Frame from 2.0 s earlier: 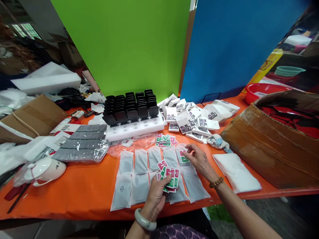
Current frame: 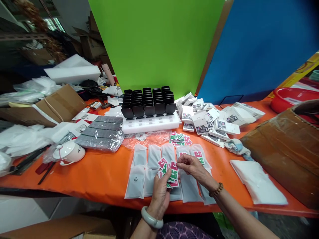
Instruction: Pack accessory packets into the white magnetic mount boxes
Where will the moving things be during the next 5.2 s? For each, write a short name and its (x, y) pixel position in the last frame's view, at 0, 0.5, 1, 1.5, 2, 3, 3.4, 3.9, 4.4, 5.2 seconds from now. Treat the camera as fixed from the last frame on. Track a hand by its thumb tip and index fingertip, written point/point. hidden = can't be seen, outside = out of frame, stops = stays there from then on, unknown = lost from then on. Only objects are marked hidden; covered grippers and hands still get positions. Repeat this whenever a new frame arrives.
stack of pink-green wipe packets: (168, 173) (162, 175) (157, 177) (153, 177) (144, 183) (138, 191) (132, 193) (131, 208) (119, 212) (121, 214)
pink-green wipe packet: hidden (169, 167) (169, 157) stops
pink-green wipe packet: hidden hidden hidden (160, 175) (154, 159) stops
pink-green wipe packet: hidden hidden hidden hidden hidden hidden hidden (140, 197) (138, 204) (136, 185)
left hand: (172, 167)/(171, 166) (165, 168)/(164, 167) (162, 172)/(159, 171) (159, 172)/(156, 170) (148, 178)/(146, 175) (140, 184)/(139, 178) (135, 185)/(136, 180) (131, 193)/(135, 188) (129, 200)/(128, 196) (124, 203)/(124, 199)
right hand: (175, 164)/(179, 166) (171, 161)/(174, 163) (172, 151)/(174, 153) (161, 168)/(164, 166) (155, 155)/(156, 155) (141, 154)/(141, 154) (136, 163)/(140, 163) (135, 189)/(138, 187) (135, 203)/(134, 195) (134, 185)/(134, 181)

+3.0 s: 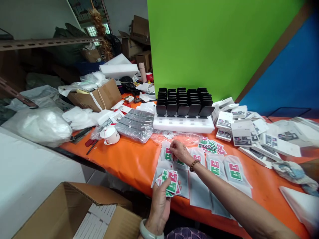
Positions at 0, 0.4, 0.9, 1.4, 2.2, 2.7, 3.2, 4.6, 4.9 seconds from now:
stack of pink-green wipe packets: (169, 183) (164, 182) (163, 195) (154, 194) (155, 196) (162, 197) (179, 200) (194, 196) (197, 196)
pink-green wipe packet: hidden hidden (167, 189) (165, 195) (163, 176) stops
left hand: (173, 177)/(169, 171) (168, 175)/(166, 171) (164, 182)/(165, 179) (162, 187)/(159, 183) (158, 189)/(155, 185) (166, 190)/(164, 186) (187, 195)/(182, 185) (212, 197)/(202, 188) (208, 195)/(201, 189)
right hand: (170, 150)/(171, 149) (168, 156)/(171, 157) (167, 180)/(169, 179) (165, 192)/(164, 185) (165, 176)/(164, 172) (181, 176)/(185, 180) (181, 188)/(182, 187) (224, 185)/(227, 189) (225, 189)/(225, 190)

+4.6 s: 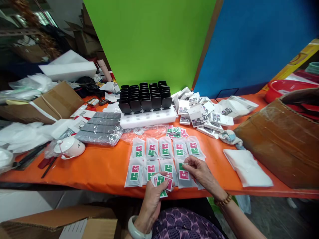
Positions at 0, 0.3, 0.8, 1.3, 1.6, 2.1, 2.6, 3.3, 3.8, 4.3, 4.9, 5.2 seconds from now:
stack of pink-green wipe packets: (162, 183) (165, 181) (178, 188) (174, 184) (178, 183) (176, 180) (174, 155) (173, 135) stops
left hand: (170, 179)/(165, 174) (169, 178)/(164, 174) (192, 185)/(186, 181) (184, 175)/(183, 174) (185, 172)/(186, 176) (190, 170)/(188, 174) unknown
right hand: (182, 165)/(186, 167) (185, 167)/(186, 169) (182, 181)/(183, 181) (204, 166)/(205, 167) (204, 165)/(203, 164) (188, 173)/(186, 172) (225, 165)/(221, 164) (224, 168)/(220, 164) (225, 170)/(220, 166) (216, 155)/(216, 153) (142, 128)/(142, 130) (143, 121)/(144, 123)

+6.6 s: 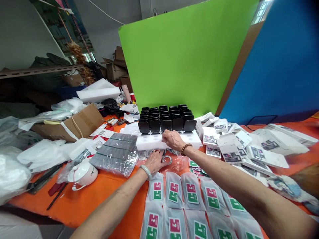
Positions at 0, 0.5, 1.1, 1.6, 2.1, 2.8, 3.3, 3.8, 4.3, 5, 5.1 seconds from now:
stack of metal rings: (164, 161) (166, 153) (166, 156) (165, 160) (164, 161) (164, 159) (181, 193) outside outside outside outside
left hand: (171, 163)/(166, 154) (165, 157)/(165, 152) (172, 158)/(170, 151) (169, 164)/(167, 152) (166, 166)/(165, 157) (166, 161)/(166, 155) (196, 190)/(188, 183) outside (246, 238)/(232, 233) (239, 232)/(226, 224) (239, 231)/(229, 225)
right hand: (164, 139)/(165, 142) (165, 138)/(166, 141) (165, 138)/(166, 141) (165, 139)/(166, 141) (165, 140)/(166, 142) (166, 143)/(166, 144) (184, 174)/(187, 176) outside/(242, 229) (247, 195)/(248, 194) (237, 220)/(242, 225) (236, 234)/(241, 236)

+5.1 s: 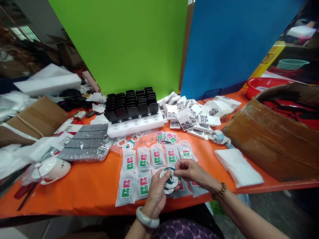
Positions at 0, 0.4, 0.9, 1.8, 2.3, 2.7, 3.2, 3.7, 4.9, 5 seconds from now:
stack of metal rings: (169, 181) (167, 182) (162, 182) (150, 188) (145, 192) (140, 195) (132, 198) (129, 199) (115, 221) (110, 227)
white metal ring: hidden hidden hidden (158, 176) (157, 159) stops
teal metal ring: hidden hidden hidden hidden (148, 181) (147, 179) (144, 163) stops
white metal ring: hidden hidden hidden hidden hidden hidden hidden (139, 189) (130, 166) (130, 166)
teal metal ring: hidden hidden hidden hidden hidden hidden hidden hidden (127, 199) (129, 190)
left hand: (174, 169)/(173, 169) (170, 171)/(170, 170) (163, 172)/(161, 173) (150, 175)/(151, 178) (144, 181)/(143, 184) (141, 180)/(142, 184) (128, 186)/(131, 185) (129, 186)/(132, 184) (114, 206)/(119, 208) (110, 212)/(115, 215)
right hand: (173, 172)/(178, 172) (171, 175)/(175, 175) (172, 153)/(176, 154) (158, 170)/(162, 170) (158, 155)/(160, 157) (146, 172)/(150, 172) (143, 158)/(145, 160) (128, 188)/(136, 183) (124, 193)/(130, 191) (126, 187)/(131, 185)

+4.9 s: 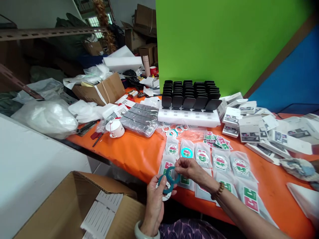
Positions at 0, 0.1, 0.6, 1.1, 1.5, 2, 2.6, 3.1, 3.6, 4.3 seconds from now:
stack of metal rings: (165, 187) (160, 190) (160, 195) (176, 203) (179, 200) hidden hidden hidden hidden hidden
teal metal ring: (173, 175) (174, 169) (168, 169) (168, 169) (168, 169) (168, 169) (168, 169) (168, 169) (168, 169) hidden
teal metal ring: hidden (161, 187) (161, 192) (189, 178) (185, 174) stops
white metal ring: hidden hidden hidden hidden hidden (204, 189) (207, 181) stops
small bunch of metal rings: hidden hidden hidden (180, 129) (180, 129) (180, 129) (180, 129) (180, 129) (172, 130) (195, 143)
left hand: (168, 176)/(166, 179) (163, 178)/(162, 182) (161, 183)/(161, 187) (177, 183)/(176, 189) (182, 185)/(178, 189) (197, 187)/(193, 187) (187, 173)/(183, 175) (172, 139)/(170, 139) (169, 133)/(170, 129) (198, 139)/(193, 140)
right hand: (174, 170)/(178, 170) (175, 165)/(178, 166) (172, 166)/(173, 169) (192, 176)/(194, 175) (193, 172)/(191, 173) (208, 184)/(210, 187) (209, 167)/(207, 171) (172, 130)/(173, 129) (174, 129)/(175, 128) (199, 141)/(201, 141)

